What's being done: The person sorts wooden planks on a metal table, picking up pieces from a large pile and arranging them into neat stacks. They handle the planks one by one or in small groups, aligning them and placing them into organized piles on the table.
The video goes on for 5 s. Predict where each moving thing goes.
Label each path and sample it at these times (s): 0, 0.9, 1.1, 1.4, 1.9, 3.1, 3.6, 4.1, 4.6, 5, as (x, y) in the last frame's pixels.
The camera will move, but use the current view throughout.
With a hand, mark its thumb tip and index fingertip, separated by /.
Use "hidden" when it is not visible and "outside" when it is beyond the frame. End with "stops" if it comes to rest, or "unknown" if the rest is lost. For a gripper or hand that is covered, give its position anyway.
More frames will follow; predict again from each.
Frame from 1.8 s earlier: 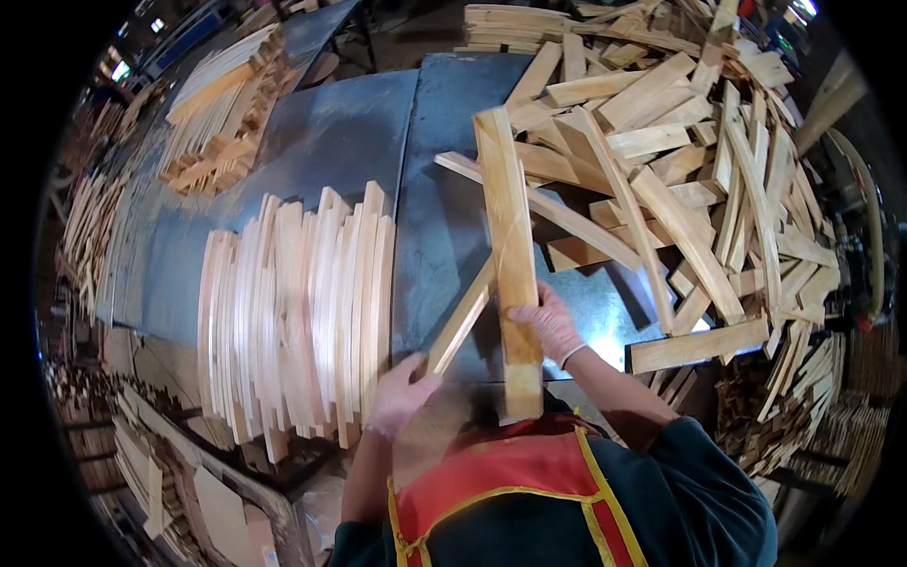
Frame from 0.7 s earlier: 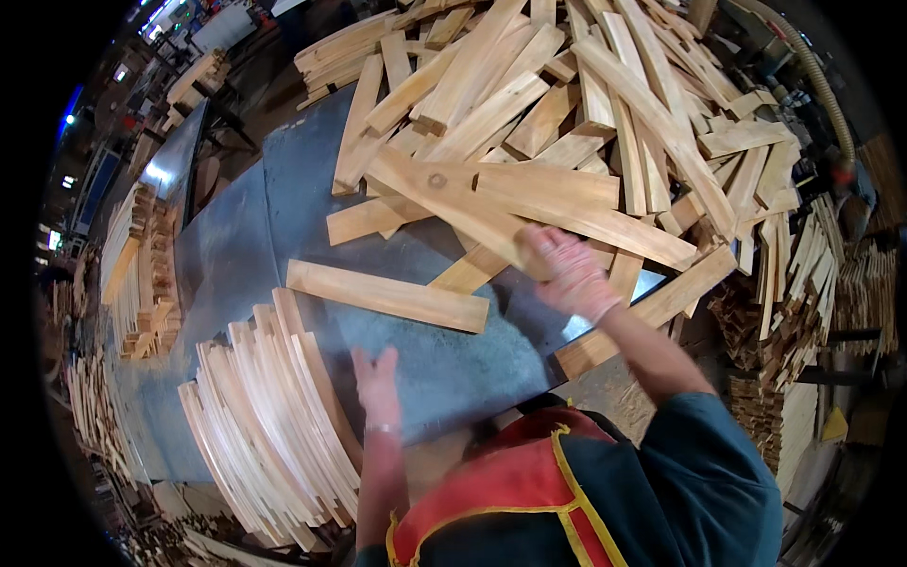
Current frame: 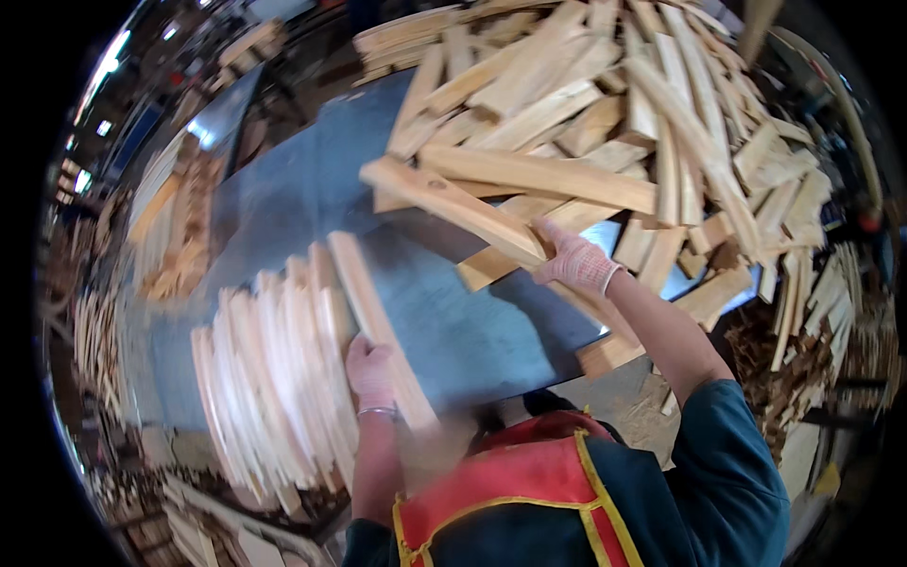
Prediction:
wooden plank with a dark knot: (489, 227) (367, 337) (367, 337) (367, 337) (367, 337) hidden hidden hidden hidden hidden
tan wooden plank: (677, 316) (650, 325) (625, 333) (618, 334) (400, 315) hidden hidden hidden hidden hidden
long curved wooden plank: (694, 142) (694, 142) (694, 142) (684, 124) (466, 292) (382, 338) hidden hidden hidden hidden
smooth tan wooden plank: (539, 176) (539, 176) (539, 176) (539, 176) (539, 176) (446, 254) (380, 337) hidden hidden hidden
tan wooden plank: (468, 189) (468, 189) (468, 189) (468, 189) (468, 189) (462, 189) (402, 328) (398, 347) stops
yellowish wooden plank: (527, 244) (527, 244) (527, 244) (527, 244) (527, 244) (527, 244) (527, 244) (560, 261) (505, 319) (437, 341)
light wooden plank: hidden (553, 204) (553, 204) (553, 204) (553, 204) (553, 204) (553, 204) (553, 204) (565, 206) (469, 340)
left hand: (382, 346)/(378, 338) (507, 393)/(500, 343) (539, 393)/(536, 339) (523, 397)/(515, 354) (437, 411)/(432, 397) (471, 354)/(474, 337) (449, 447)/(410, 427) (499, 398)/(465, 356) (495, 396)/(471, 367) (450, 397)/(423, 380)
right hand: (533, 279)/(531, 229) (617, 350)/(610, 325) (609, 299)/(607, 253) (709, 201)/(722, 168) (483, 360)/(482, 334) (515, 206)/(505, 169) (425, 393)/(436, 362) (564, 274)/(554, 259) (575, 205)/(573, 206) (464, 345)/(469, 332)

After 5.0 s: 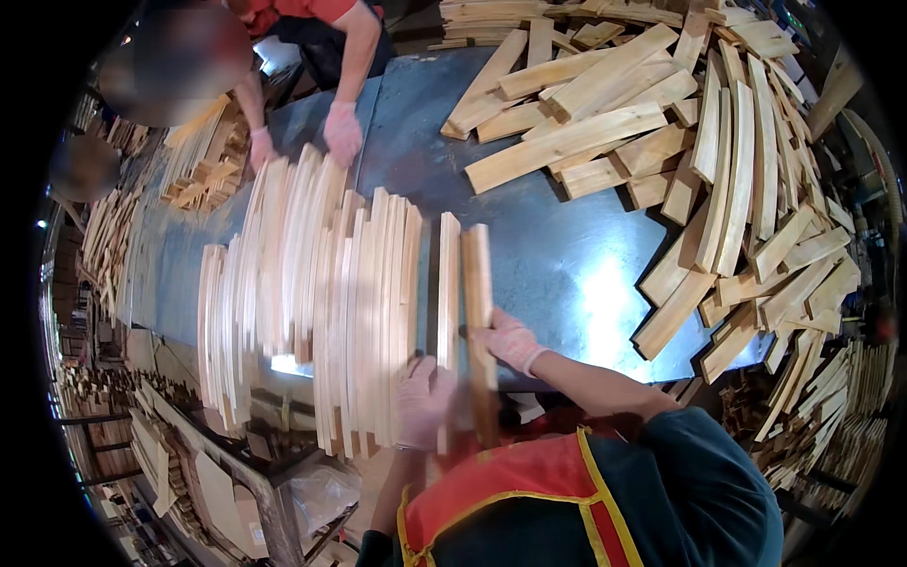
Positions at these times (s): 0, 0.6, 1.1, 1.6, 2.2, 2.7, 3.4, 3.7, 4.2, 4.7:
yellowish wooden plank: (448, 319) (395, 284) hidden hidden hidden hidden hidden hidden hidden hidden
light wooden plank: (479, 326) (422, 287) hidden hidden hidden hidden hidden hidden hidden hidden
long pale wooden plank: (564, 146) (564, 146) (583, 146) (532, 205) (434, 308) hidden hidden hidden hidden hidden
long curved wooden plank: (764, 142) (764, 142) (760, 139) (693, 193) (480, 296) (816, 340) (773, 235) (785, 255) (655, 261) (549, 378)
left hand: (446, 377)/(424, 353) (472, 341)/(451, 293) (496, 203)/(485, 162) (500, 332)/(512, 327) (452, 402)/(426, 371) (536, 374)/(521, 334) (743, 274)/(742, 234) (758, 313)/(741, 287) (663, 369)/(628, 326) (525, 399)/(521, 358)
right hand: (473, 330)/(481, 318) (674, 204)/(681, 193) (747, 186)/(774, 174) (685, 273)/(674, 230) (477, 360)/(473, 329) (767, 362)/(776, 349) (803, 349)/(808, 340) (773, 304)/(776, 303) (710, 310)/(706, 296) (599, 395)/(582, 366)

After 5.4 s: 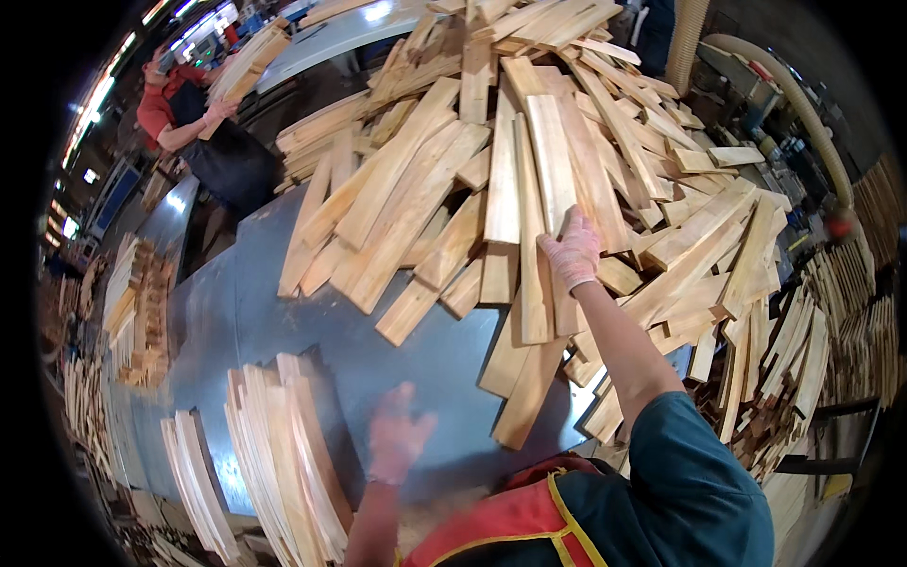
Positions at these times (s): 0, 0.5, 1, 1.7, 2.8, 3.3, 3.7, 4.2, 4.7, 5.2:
curved yellowish wooden plank: (531, 227) (532, 221) (408, 343) (311, 469) hidden hidden hidden hidden hidden hidden
curved whitish wooden plank: (556, 198) (588, 157) (513, 274) (335, 446) hidden hidden hidden hidden hidden hidden
whitish wooden plank: (503, 167) (503, 167) (503, 167) (503, 167) (470, 239) (322, 457) hidden hidden hidden hidden
brownish wooden plank: (527, 92) (527, 92) (527, 92) (527, 92) (541, 277) (343, 461) hidden hidden hidden hidden
pair of wooden planks: hidden hidden hidden hidden (680, 263) (680, 263) (680, 263) (682, 260) (640, 333) (397, 450)
yellowish wooden plank: hidden hidden hidden hidden (748, 253) (748, 253) (748, 253) (752, 244) (719, 327) (422, 433)
left hand: (430, 421)/(402, 385) (536, 313)/(518, 304) (431, 441)/(432, 432) (376, 515)/(342, 502) (449, 348)/(453, 321) (402, 520)/(367, 504) (433, 488)/(397, 455) (632, 334)/(627, 279) (607, 430)/(607, 401) (462, 544)/(446, 520)
right hand: (544, 239)/(576, 208) (585, 184)/(600, 170) (510, 347)/(513, 305) (395, 421)/(387, 396) (537, 333)/(526, 309) (385, 518)/(387, 499) (573, 327)/(582, 303) (726, 271)/(750, 260) (707, 365)/(699, 328) (445, 480)/(439, 443)

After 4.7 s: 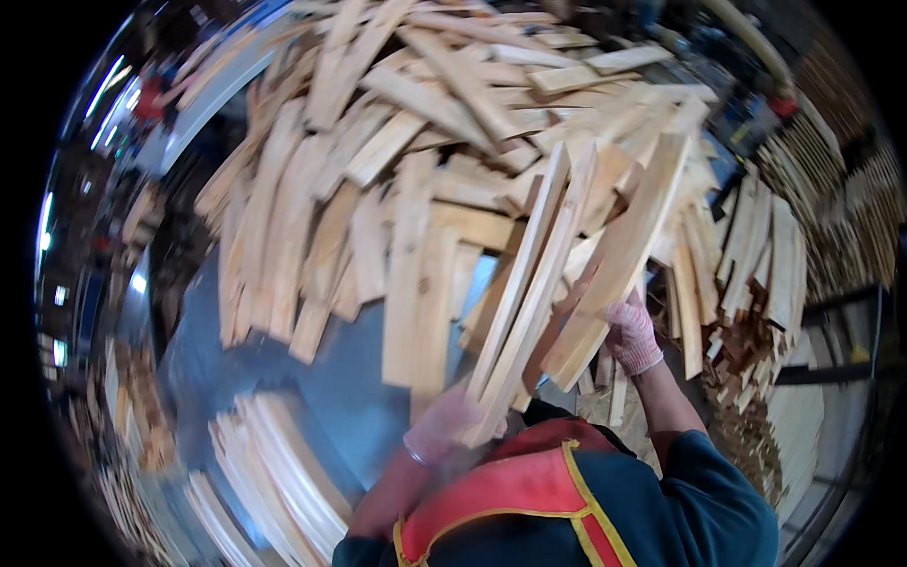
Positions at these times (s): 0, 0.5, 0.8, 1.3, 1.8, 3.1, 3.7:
pair of wooden planks: (524, 291) (346, 452) (334, 466) hidden hidden hidden hidden
yellowish wooden plank: (619, 262) (358, 432) (339, 447) (312, 469) hidden hidden hidden
light wooden plank: hidden (508, 302) (508, 302) (508, 302) (631, 239) (323, 471) hidden
long tan wooden plank: hidden hidden hidden (548, 241) (548, 241) (323, 452) hidden
left hand: (486, 410)/(503, 373) (416, 530)/(404, 509) (321, 534)/(300, 535) (320, 524)/(314, 529) (299, 513)/(274, 504) (376, 509)/(355, 507) (389, 487)/(358, 479)
right hand: (612, 312)/(602, 267) (393, 471)/(384, 437) (358, 470)/(353, 443) (336, 524)/(330, 512) (548, 297)/(550, 285) (365, 469)/(363, 450) (540, 289)/(545, 263)

